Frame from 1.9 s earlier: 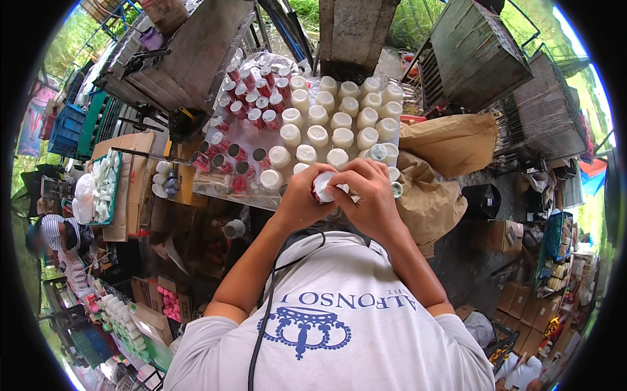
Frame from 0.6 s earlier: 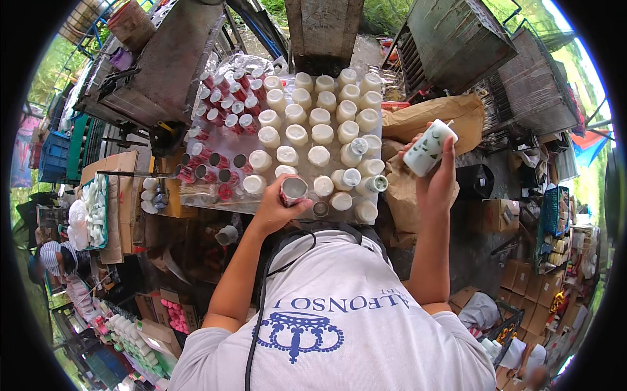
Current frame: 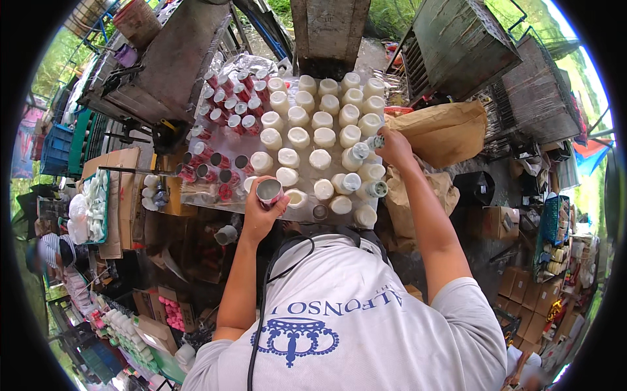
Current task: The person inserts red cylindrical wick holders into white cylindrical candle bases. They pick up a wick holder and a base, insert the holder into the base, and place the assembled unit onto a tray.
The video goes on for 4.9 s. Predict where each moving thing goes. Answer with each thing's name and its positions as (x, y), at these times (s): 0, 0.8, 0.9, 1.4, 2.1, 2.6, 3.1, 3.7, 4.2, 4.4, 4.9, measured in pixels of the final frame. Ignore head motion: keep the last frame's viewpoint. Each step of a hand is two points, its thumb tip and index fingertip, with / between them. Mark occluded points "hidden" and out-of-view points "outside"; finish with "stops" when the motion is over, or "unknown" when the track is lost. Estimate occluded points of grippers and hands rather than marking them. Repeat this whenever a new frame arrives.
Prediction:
red can mold: (269, 193) (240, 176) (236, 156) (244, 161) (241, 145) stops
red can mold: (200, 133) (200, 133) (200, 133) (200, 133) (189, 152) (177, 143) (249, 181) (281, 194) (240, 190) (199, 167) (207, 142)
white candle with green leaf pattern: hidden hidden hidden hidden hidden hidden (278, 170) (299, 172) (312, 139) (308, 146) (326, 154)
left hand: (288, 199)/(275, 183) (243, 172)/(232, 164) (243, 159)/(229, 150) (253, 145)/(240, 140) (210, 151)/(200, 144) (188, 142)/(191, 138) (300, 179)/(288, 161) (312, 193)/(303, 173) (268, 186)/(261, 175) (226, 163)/(212, 153) (221, 144)/(211, 133)
right hand: (379, 150)/(381, 134) (380, 156)/(384, 129) (382, 156)/(389, 129) (427, 193)/(440, 176) (433, 208)/(443, 195) (402, 177)/(408, 161) (286, 170)/(288, 159) (312, 157)/(312, 154) (302, 134)/(314, 124) (306, 156)/(317, 138) (328, 159)/(329, 144)

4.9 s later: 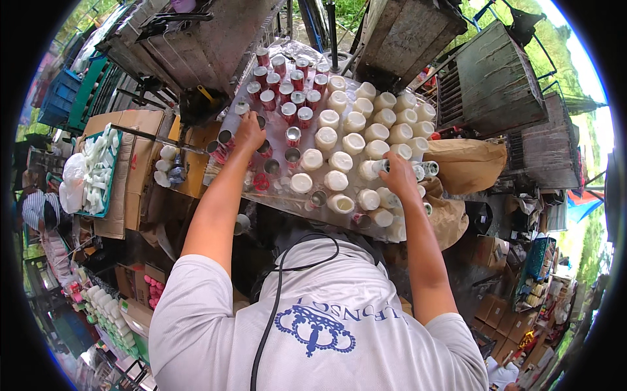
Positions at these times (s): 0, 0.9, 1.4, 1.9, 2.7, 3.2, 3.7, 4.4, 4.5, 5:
red can mold: (258, 124) hidden hidden (269, 129) stops
red can mold: (289, 111) (288, 110) (280, 108) (321, 114) (368, 154) (350, 151) (365, 159) (398, 174) (398, 173) (388, 184)
white candle with green leaf pattern: hidden hidden hidden (318, 112) (355, 135) (357, 143) (358, 151) (391, 165) (392, 165) (384, 173)
left hand: (262, 129)/(254, 114) (290, 118)/(281, 107) (284, 115)/(273, 104) (338, 115)/(328, 108) (361, 133)/(360, 133) (320, 124)/(339, 129) (376, 161)/(364, 142) (387, 186)/(389, 149) (389, 184)/(388, 149) (388, 193)/(386, 161)
right hand: (381, 172)/(386, 158) (380, 172)/(391, 150) (421, 179)/(430, 169) (379, 146)/(385, 134) (386, 135)/(387, 132) (363, 169)/(369, 163) (383, 168)/(390, 155) (383, 186)/(393, 139) (387, 184)/(397, 145) (396, 174)/(403, 172)

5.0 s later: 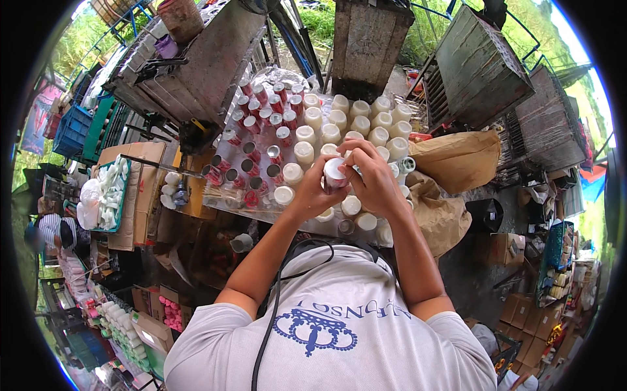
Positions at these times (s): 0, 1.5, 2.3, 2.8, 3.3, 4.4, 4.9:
red can mold: (334, 177) (257, 129) hidden hidden (269, 134) stops
white candle with green leaf pattern: (336, 169) (333, 147) (331, 143) stops
red can mold: (284, 136) (284, 136) (284, 136) (285, 133) (298, 154) (283, 176) (286, 185)
left hand: (349, 190)/(343, 160) (262, 137)/(252, 121) (287, 142)/(285, 125) (286, 139)/(281, 125) (282, 145)/(294, 137) (304, 177)/(291, 160) (308, 184)/(294, 166)
right hand: (344, 167)/(351, 164) (339, 151)/(336, 137) (332, 153)/(335, 127) (360, 187)/(366, 171) (309, 164)/(310, 156) (283, 177)/(282, 167) (292, 161)/(296, 155)

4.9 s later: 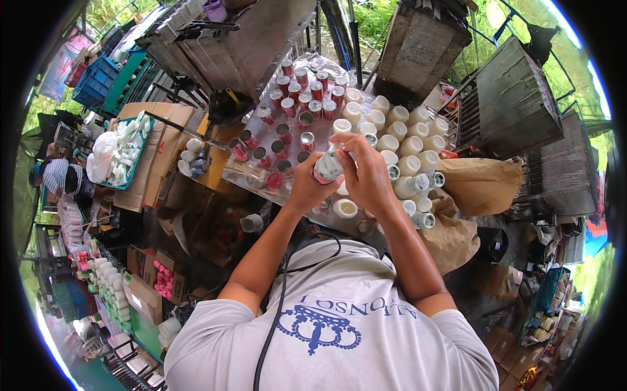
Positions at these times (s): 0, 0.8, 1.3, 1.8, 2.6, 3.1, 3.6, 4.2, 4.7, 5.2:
red can mold: (322, 175) (312, 156) (248, 118) (265, 124) (265, 132) stops
white candle with green leaf pattern: (329, 164) (399, 129) (354, 165) (354, 166) (353, 160) stops
red can mold: (265, 115) (265, 115) (265, 115) (265, 115) (266, 116) (260, 101) (313, 119) (344, 148) (348, 159) (349, 165)
white candle with green leaf pattern: hidden hidden hidden hidden hidden hidden (314, 116) (346, 144) (349, 154) (350, 161)
left hand: (343, 179)/(333, 158) (325, 164)/(316, 146) (258, 121)/(247, 114) (266, 132)/(263, 116) (271, 122)/(257, 110) (265, 103)/(255, 95) (333, 130)/(329, 110) (361, 163)/(353, 134) (366, 167)/(358, 145) (369, 173)/(360, 149)
right hand: (340, 153)/(345, 148) (385, 129)/(389, 117) (356, 173)/(356, 157) (355, 175)/(358, 154) (380, 180)/(384, 170) (385, 184)/(387, 177) (352, 135)/(356, 119) (367, 141)/(368, 133) (352, 167)/(359, 153) (361, 164)/(366, 161)

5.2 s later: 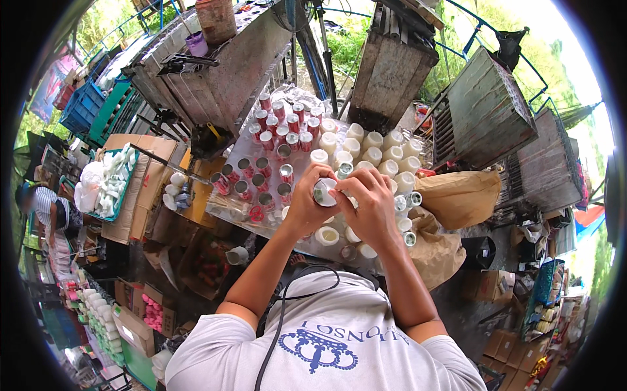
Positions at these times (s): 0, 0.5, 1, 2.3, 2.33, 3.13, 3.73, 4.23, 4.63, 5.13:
red can mold: (325, 195) (329, 199) (334, 206) (228, 138) (233, 140) hidden hidden hidden hidden hidden
white candle with green leaf pattern: (326, 191) (330, 195) (347, 192) (330, 214) (330, 215) (327, 208) (325, 210) (325, 210) hidden hidden
red can mold: (266, 139) (266, 139) (266, 139) (266, 139) (266, 139) (268, 138) (254, 125) (257, 163) (259, 191) (249, 215)
left hand: (345, 200)/(335, 178) (347, 205)/(334, 177) (355, 218)/(348, 192) (236, 143)/(223, 132) (238, 144)/(226, 133) (269, 148)/(266, 132) (252, 124)/(248, 120) (281, 166)/(266, 153) (290, 189)/(273, 174) (278, 210)/(263, 199)
right hand: (336, 192)/(341, 189) (338, 198)/(341, 195) (351, 188)/(355, 177) (330, 220)/(330, 205) (329, 220)/(330, 204) (321, 208)/(327, 193) (321, 193)/(325, 184) (270, 165)/(272, 151) (267, 180)/(270, 174) (255, 198)/(255, 194)

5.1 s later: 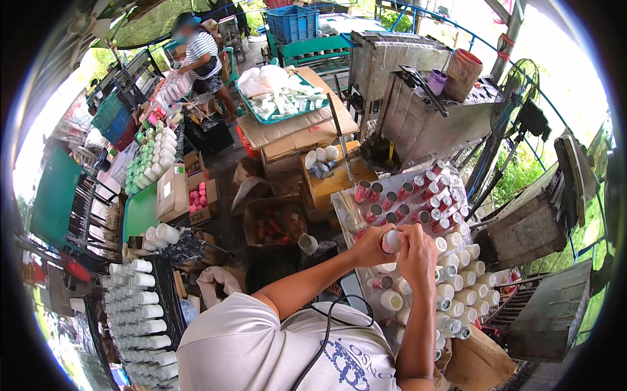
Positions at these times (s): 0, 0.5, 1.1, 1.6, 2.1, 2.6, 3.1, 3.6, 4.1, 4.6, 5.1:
red can mold: (392, 241) (391, 245) (382, 217) (392, 214) (389, 209) (386, 209) (387, 215) (376, 213) (376, 228) (366, 219) (375, 210)
left hand: (399, 255)/(398, 238) (398, 260)/(398, 243) (371, 192)/(393, 202) (377, 182)/(396, 195) (372, 178)/(395, 191) (372, 180)/(382, 185) (373, 184)/(383, 192) (369, 195)/(377, 193) (383, 230)/(378, 207) (373, 218)/(371, 200) (383, 208)/(377, 193)
right hand: (403, 234)/(405, 231) (404, 235)/(408, 235) (425, 231)/(427, 225) (395, 241)/(403, 233) (388, 233)/(396, 227) (384, 237)/(391, 226) (391, 242)/(395, 236) (386, 234)/(382, 238) (381, 240)/(383, 254) (379, 236)/(376, 249) (385, 234)/(385, 241)

